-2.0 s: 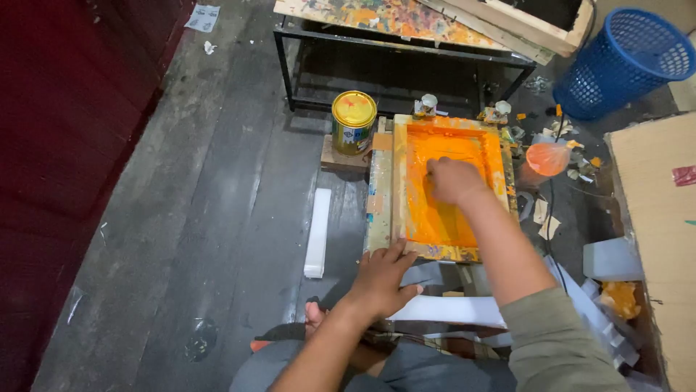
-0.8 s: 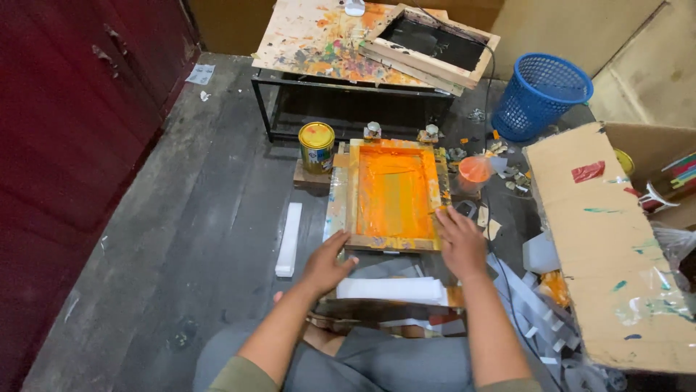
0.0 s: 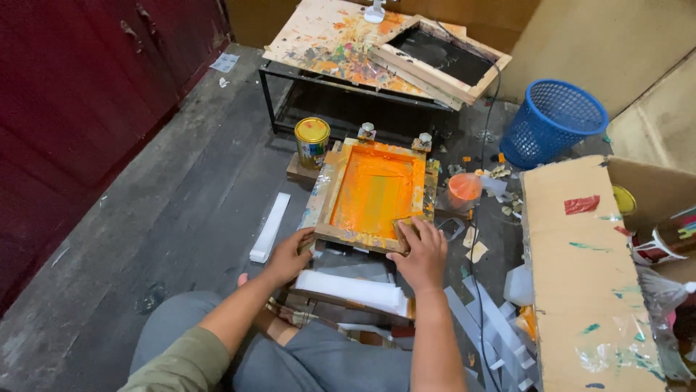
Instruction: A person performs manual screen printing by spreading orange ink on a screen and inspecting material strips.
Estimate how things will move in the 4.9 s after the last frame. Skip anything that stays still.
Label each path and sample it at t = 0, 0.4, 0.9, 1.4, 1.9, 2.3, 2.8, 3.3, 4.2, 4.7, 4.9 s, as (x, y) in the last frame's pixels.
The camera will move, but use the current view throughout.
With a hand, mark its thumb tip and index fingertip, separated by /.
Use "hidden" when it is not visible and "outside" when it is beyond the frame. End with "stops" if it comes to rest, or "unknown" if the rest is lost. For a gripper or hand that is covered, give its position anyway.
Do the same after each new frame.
wooden screen frame with orange ink: (376, 196) (376, 180) (377, 182) (379, 188) (383, 198) stops
wooden squeegee: (407, 230) (420, 200) (421, 204) (415, 216) (418, 230) stops
translucent white strip: hidden (364, 235) (365, 233) (354, 252) (365, 276) (362, 272) (355, 280) (358, 301) (376, 345) (373, 335) (371, 328)
left hand: (310, 253)/(315, 227) (349, 264)/(359, 246) (356, 261)/(367, 250) (337, 274)/(352, 265) (307, 292)/(320, 275) (304, 261)/(311, 251) (302, 280)/(304, 269) (297, 298)/(303, 283) (313, 333)/(316, 311) (304, 321)/(307, 302) (299, 315)/(302, 297)
right hand: (390, 254)/(399, 223) (398, 223)/(419, 202) (398, 227)/(419, 205) (398, 241)/(418, 214) (399, 251)/(407, 232) (429, 279)/(402, 262) (404, 291)/(403, 288) (398, 306)/(401, 303) (323, 330)/(322, 315) (339, 322)/(339, 303) (348, 320)/(347, 297)

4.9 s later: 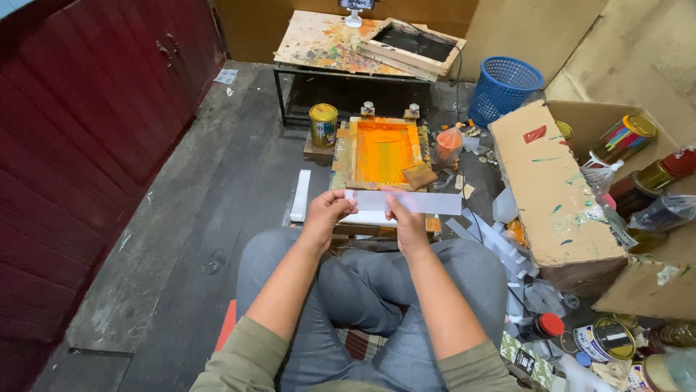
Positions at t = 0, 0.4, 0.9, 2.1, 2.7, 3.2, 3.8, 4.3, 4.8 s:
translucent white strip: (403, 201) (384, 198) (360, 197) (382, 162) (397, 175) (387, 173) (395, 175) (400, 174) (396, 166)
left hand: (354, 203)/(352, 195) (337, 195)/(335, 188) (320, 196)/(318, 189) (405, 152)/(406, 139) (431, 161)/(432, 155) (416, 158)/(429, 164) (387, 156)/(400, 161) (365, 166)/(367, 174) (354, 164)/(354, 164)
right hand: (389, 196)/(384, 187) (394, 193)/(391, 185) (404, 200)/(398, 191) (424, 183)/(418, 175) (421, 185)/(415, 174) (424, 185)/(427, 168) (444, 183)/(448, 170) (449, 177)/(453, 166) (438, 172)/(442, 163)

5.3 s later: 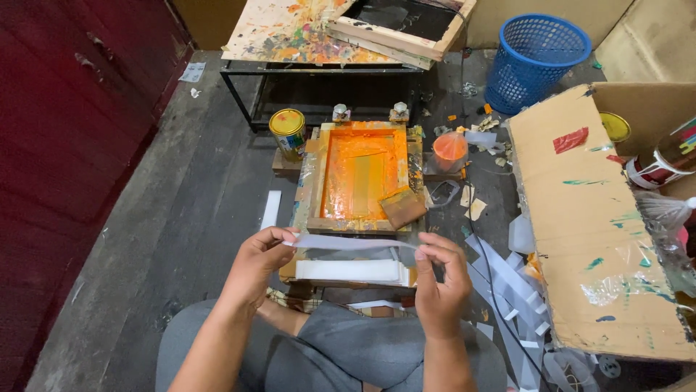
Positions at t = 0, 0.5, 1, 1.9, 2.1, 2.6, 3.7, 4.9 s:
translucent white strip: (351, 243) (357, 250) (366, 250) (382, 262) (387, 269) (389, 283) (379, 270) (335, 260)
left hand: (289, 249)/(291, 244) (278, 258)/(288, 244) (291, 249)/(291, 235) (310, 263)/(293, 263) (319, 271)/(304, 269) (345, 287)/(326, 284) (306, 264)/(294, 263) (266, 258)/(258, 251)
right hand: (417, 254)/(422, 251) (437, 281)/(431, 274) (429, 266)/(437, 260) (379, 277)/(377, 228) (369, 279)/(370, 231) (354, 282)/(349, 238) (382, 269)/(368, 227) (393, 262)/(383, 247)

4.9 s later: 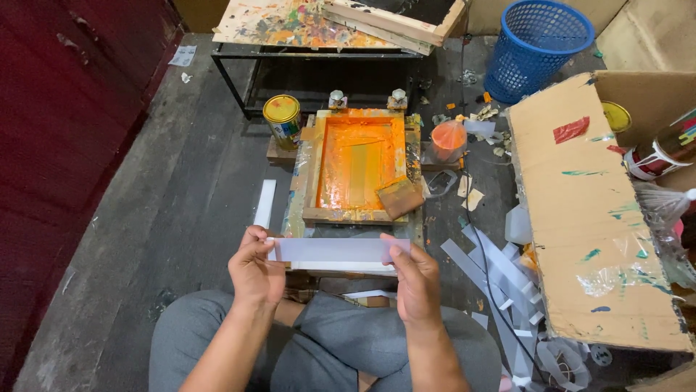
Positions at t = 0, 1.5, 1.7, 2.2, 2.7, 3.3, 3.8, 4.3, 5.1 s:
translucent white strip: (337, 250) (323, 237) (328, 251) (324, 267) (323, 268) (318, 257) (343, 251) (389, 256) (306, 270)
left hand: (267, 247)/(258, 240) (301, 265)/(343, 218) (328, 261)/(358, 228) (358, 271)/(378, 252) (357, 270)/(374, 256) (341, 255)/(364, 241) (328, 247)/(354, 232) (319, 259)/(348, 249) (250, 308)/(251, 297)
right hand: (396, 253)/(386, 238) (388, 258)/(376, 237) (377, 267)/(366, 245) (354, 288)/(342, 257) (358, 288)/(344, 251) (378, 268)/(375, 233) (418, 259)/(417, 228) (468, 262)/(472, 243) (359, 257)/(368, 230)

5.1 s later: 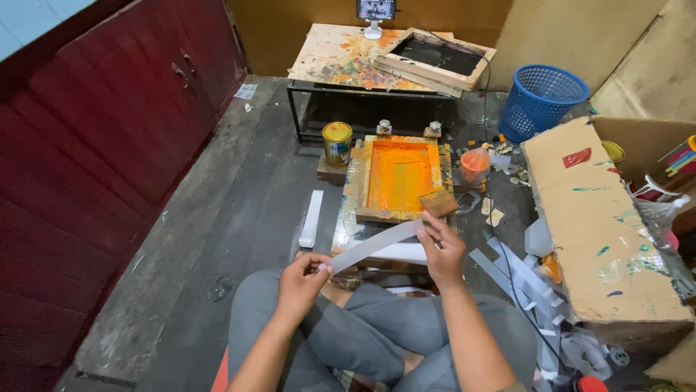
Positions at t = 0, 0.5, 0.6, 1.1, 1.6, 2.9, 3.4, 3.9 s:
translucent white strip: (375, 244) (334, 222) (333, 215) (320, 189) (315, 199) (308, 212) stops
left hand: (328, 272)/(329, 264) (318, 249)/(319, 247) (320, 247)/(318, 244) (310, 229)/(315, 225) (308, 236)/(309, 233) (303, 236)/(298, 236) (309, 244)/(304, 249) (310, 242)/(305, 247)
right hand: (419, 235)/(426, 215) (354, 199)/(352, 193) (347, 196)/(342, 190) (330, 160)/(324, 158) (324, 172)/(320, 169) (322, 197)/(318, 188) (320, 200)/(309, 187) (321, 200)/(310, 188)

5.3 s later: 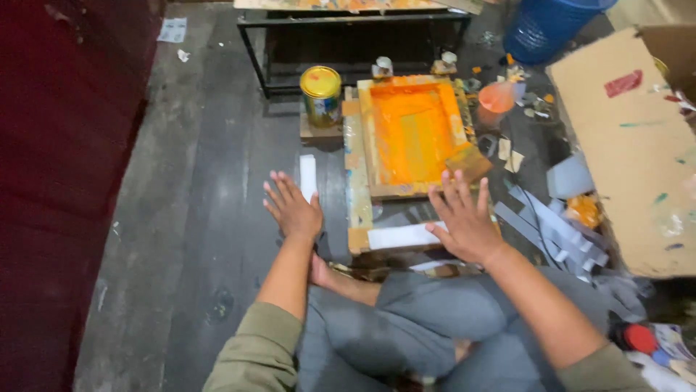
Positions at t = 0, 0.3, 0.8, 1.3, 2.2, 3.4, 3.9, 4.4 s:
left hand: (315, 194)/(282, 177) (411, 251)/(395, 203) (409, 261)/(402, 213) (393, 247)/(393, 216) (392, 246)/(394, 220) (393, 248)/(398, 227) stops
right hand: (428, 228)/(431, 189) (428, 228)/(440, 187) (420, 245)/(431, 195) (420, 246)/(419, 212) (428, 242)/(424, 213) (432, 244)/(424, 219) (436, 241)/(425, 216) (435, 242)/(429, 221)

